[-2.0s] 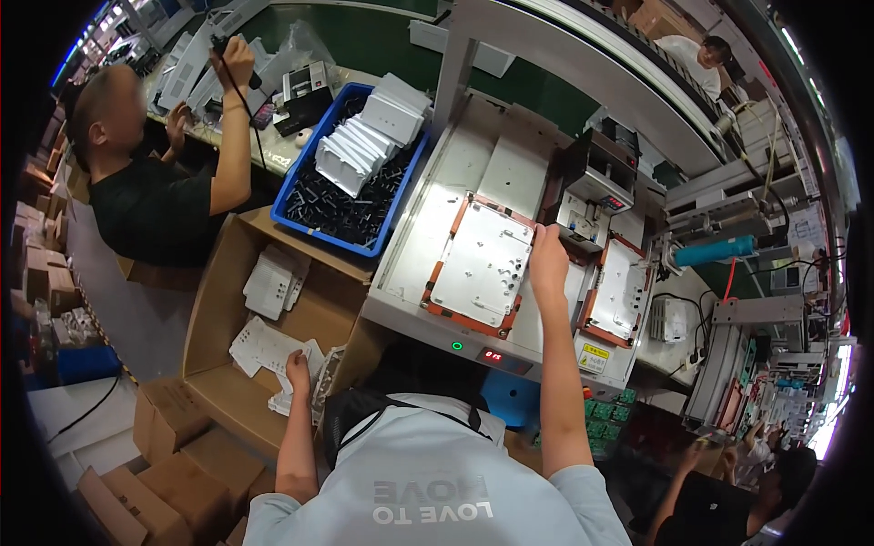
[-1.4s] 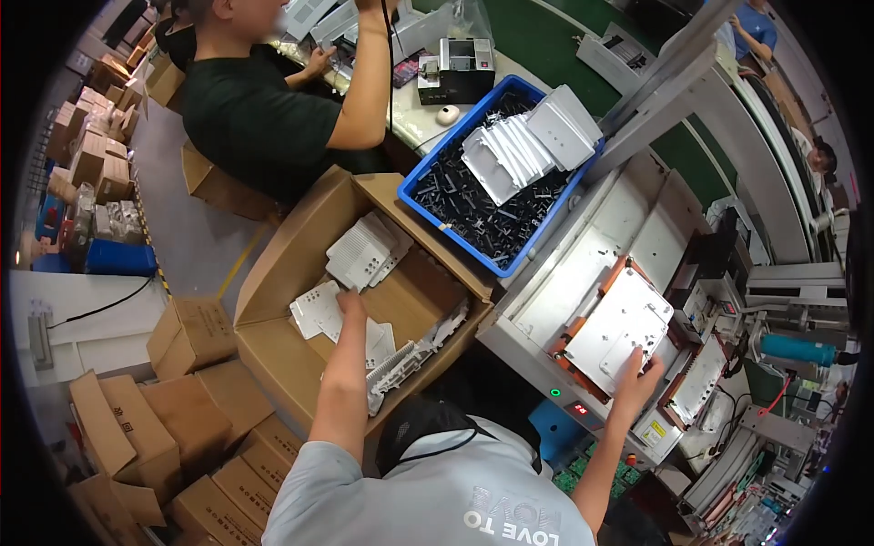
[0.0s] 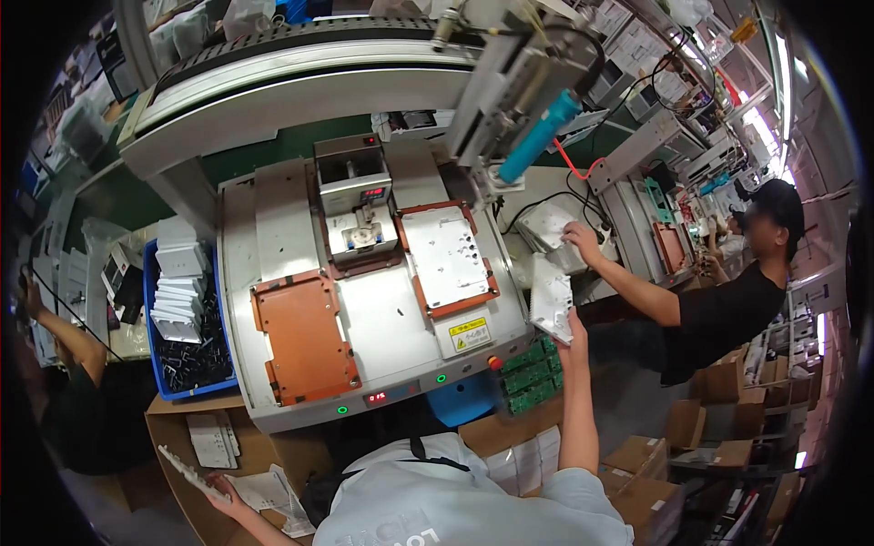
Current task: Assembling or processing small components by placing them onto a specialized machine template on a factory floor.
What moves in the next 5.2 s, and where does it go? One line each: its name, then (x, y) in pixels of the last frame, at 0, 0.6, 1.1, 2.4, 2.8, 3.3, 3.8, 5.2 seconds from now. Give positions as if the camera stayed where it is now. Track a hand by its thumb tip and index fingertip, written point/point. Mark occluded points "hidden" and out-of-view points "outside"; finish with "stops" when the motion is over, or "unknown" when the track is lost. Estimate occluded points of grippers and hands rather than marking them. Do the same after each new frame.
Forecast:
white ribbed plastic panel: (552, 299) (542, 232) stops
white ribbed plastic panel: (191, 474) (168, 465) (199, 452) (187, 455) (191, 458) (196, 466) (186, 439) (189, 449)
small white cover plate: (175, 328) (175, 328) (175, 328) (182, 319) (189, 335) (191, 329) (191, 329) (179, 360)
small black plastic insert: hidden hidden hidden hidden hidden hidden (197, 386) (205, 412)
left hand: (206, 495)/(205, 477) (170, 484)/(172, 469) (200, 471)/(186, 460) (200, 457)/(192, 445) (204, 461)/(194, 451) (213, 468)/(203, 459) (200, 439)/(191, 433) (204, 453)/(193, 440)
right hand: (574, 309)/(561, 307) (554, 245)/(554, 244) (575, 244)/(577, 236) (193, 305)/(193, 298) (195, 321)/(186, 314) (201, 341)/(201, 342) (193, 384)/(194, 373) (182, 352)/(178, 343)

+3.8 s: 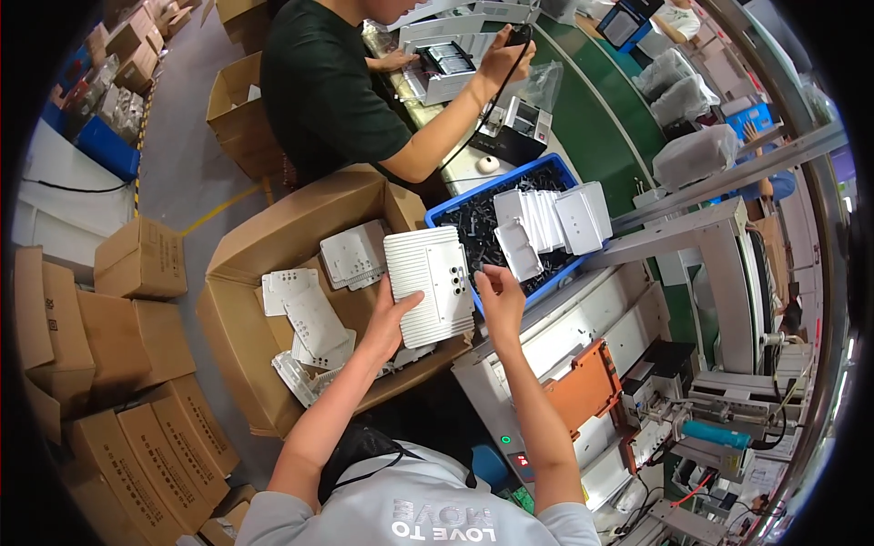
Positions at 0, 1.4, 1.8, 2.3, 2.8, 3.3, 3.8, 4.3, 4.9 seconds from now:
white ribbed plastic panel: (429, 285) (416, 293) (494, 335) (547, 405) (562, 434) (585, 442) (575, 403) (566, 393) (564, 393)
small white cover plate: (519, 250) (512, 262) (518, 346) (558, 412) (565, 444) hidden hidden hidden hidden
small black plastic insert: (475, 277) (452, 293) hidden hidden hidden hidden hidden hidden hidden
left hand: (420, 293)/(406, 266) (401, 298)/(397, 269) (483, 343)/(480, 305) (532, 408)/(537, 367) (552, 438)/(559, 399) (562, 437)/(584, 445) (553, 389)/(578, 406) (550, 412)/(580, 396) (543, 413)/(572, 392)
right hand: (481, 275)/(486, 269) (526, 269)/(530, 258) (525, 332)/(537, 316) (573, 408)/(595, 386) (580, 445)/(578, 436) (607, 464)/(602, 452) (580, 430)/(586, 415) (572, 417)/(572, 420) (608, 397)/(607, 390)

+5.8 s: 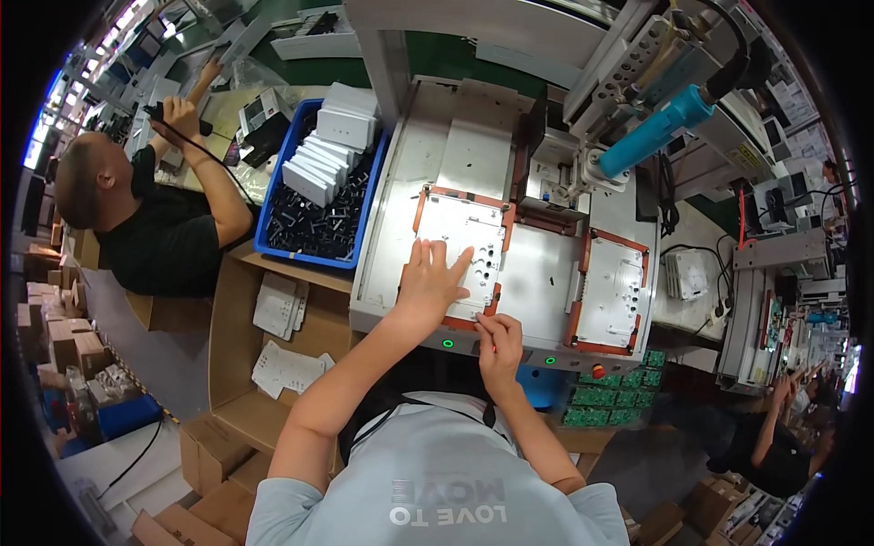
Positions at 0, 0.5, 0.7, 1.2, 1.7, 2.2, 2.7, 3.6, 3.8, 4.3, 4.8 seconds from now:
white ribbed plastic panel: (610, 293) (610, 293) (610, 293) (610, 293) (610, 293) (610, 293) (610, 293) (604, 290) (630, 290) (682, 277) (683, 272)
white ribbed plastic panel: (460, 257) (462, 195) stops
left hand: (462, 292)/(468, 248) (371, 290)/(370, 261) (370, 316)/(364, 278) (373, 320)/(364, 279) (366, 319)/(358, 280) (363, 318)/(356, 278) (357, 316)/(342, 274) (349, 316)/(333, 278) (345, 315)/(329, 276) (341, 316)/(325, 280) (365, 321)/(338, 289)
right hand: (482, 326)/(483, 316) (452, 346)/(461, 349) (451, 345)/(461, 347) (451, 347)/(459, 348) (444, 346)/(453, 346) (626, 344)/(634, 342) (644, 280)/(647, 278) (625, 301)/(634, 302) (655, 305)/(660, 304) (693, 292)/(688, 300) (699, 294)/(700, 291)

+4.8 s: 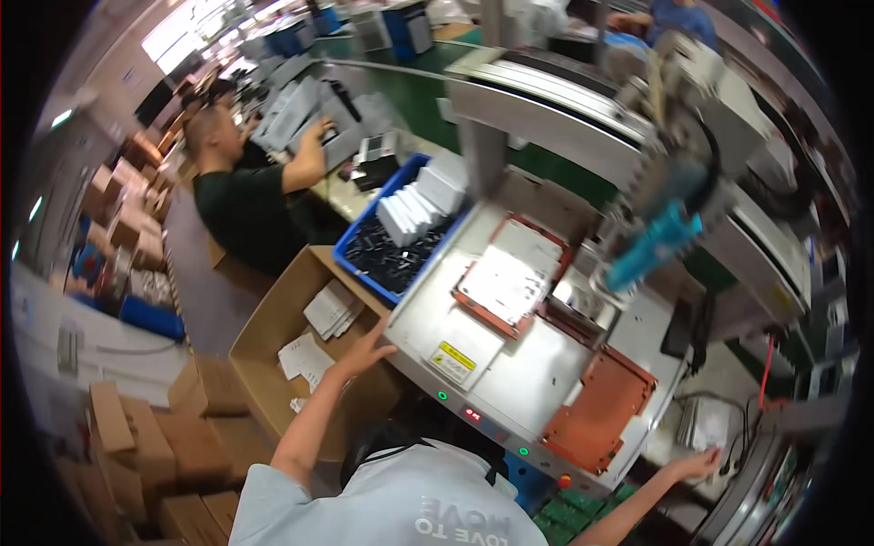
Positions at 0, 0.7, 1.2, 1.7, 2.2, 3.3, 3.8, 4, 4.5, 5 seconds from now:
white ribbed plastic panel: (329, 307) (329, 307) (340, 311) (329, 301) (278, 299) (291, 316) (292, 308) stops
small black plastic insert: hidden hidden hidden hidden hidden (353, 331) (359, 314) (358, 313) (364, 320) (350, 323)
left hand: (395, 349)/(388, 315) (342, 365)/(334, 362) (349, 335)/(343, 341) (344, 325)/(343, 329) (299, 339)/(296, 331) (317, 330)/(322, 320) (325, 321)/(330, 314) (327, 322)/(333, 314) (317, 325)/(326, 319) (316, 334)/(324, 330)
right hand: (716, 451)/(719, 448) (387, 364)/(376, 356) (372, 357)/(364, 349) (414, 224)/(420, 220) (423, 259)/(417, 253) (351, 323)/(357, 319) (362, 312)/(365, 306) (359, 311)/(362, 303) (359, 312)/(372, 308) (415, 233)/(415, 213)

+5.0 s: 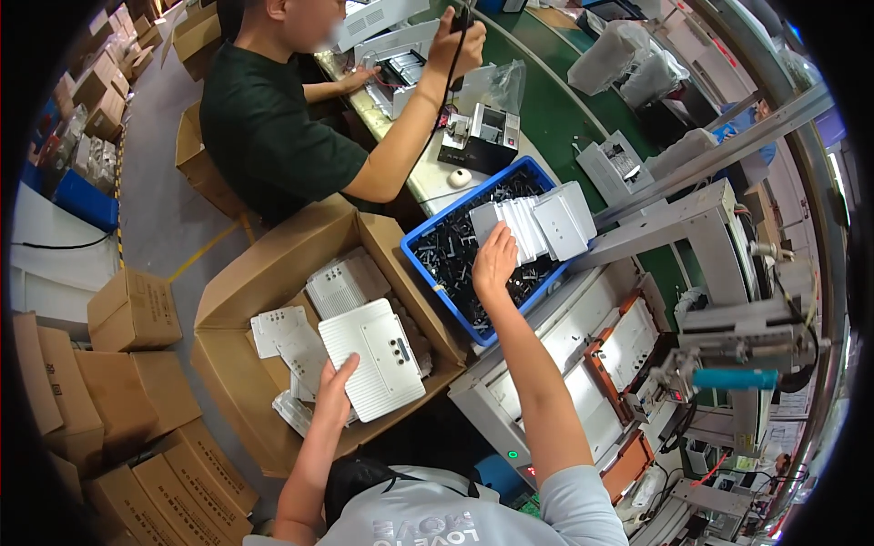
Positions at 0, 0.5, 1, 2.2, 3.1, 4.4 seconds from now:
white ribbed plastic panel: (371, 359) (376, 361) (405, 369) (553, 484) (610, 466) (623, 476)
small white cover plate: (488, 227) (493, 228) (453, 330) (578, 510) hidden hidden
small black plastic insert: (404, 349) (409, 352) (443, 376) hidden hidden hidden
left hand: (354, 356)/(355, 344) (357, 353)/(361, 341) (391, 351)/(396, 337) (581, 450)/(574, 445) (579, 512)/(611, 492) (582, 500)/(601, 488)
right hand: (490, 244)/(504, 224) (487, 256)/(517, 223) (483, 353)/(479, 303) (578, 514)/(580, 502) (621, 487)/(625, 481) (593, 513)/(597, 506)

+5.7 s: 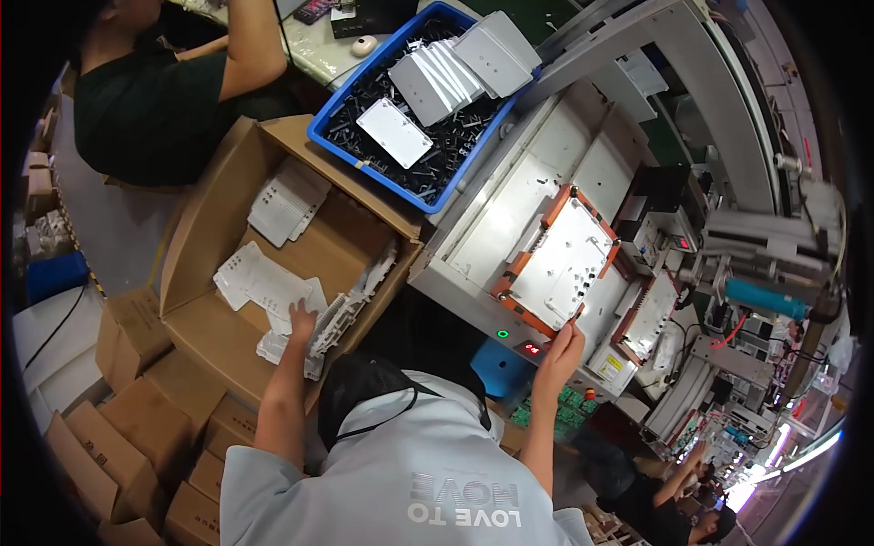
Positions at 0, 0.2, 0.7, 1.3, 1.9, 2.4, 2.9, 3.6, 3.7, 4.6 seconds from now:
white ribbed plastic panel: (563, 263) (563, 263) (563, 263) (561, 266) (657, 372) (650, 336) (667, 356) (667, 356) (667, 356) hidden
white ribbed plastic panel: hidden hidden hidden hidden hidden hidden (321, 318) (339, 322) (335, 327) (288, 275)
left hand: (314, 310)/(300, 295) (308, 313)/(299, 303) (314, 315)/(307, 311) (305, 309)/(301, 318) (283, 317)/(280, 306) (291, 346)/(282, 335) (296, 340)/(284, 329) (329, 323)/(325, 319) (322, 327)/(318, 324) (267, 287)/(276, 280)
right hand: (569, 330)/(566, 325) (573, 321)/(567, 329) (618, 248)/(611, 251) (570, 296)/(572, 294) (656, 389)/(649, 384) (639, 359)/(652, 349) (691, 373)/(691, 363) (407, 186)/(409, 181) (415, 166)/(420, 159) (390, 148)/(388, 148)

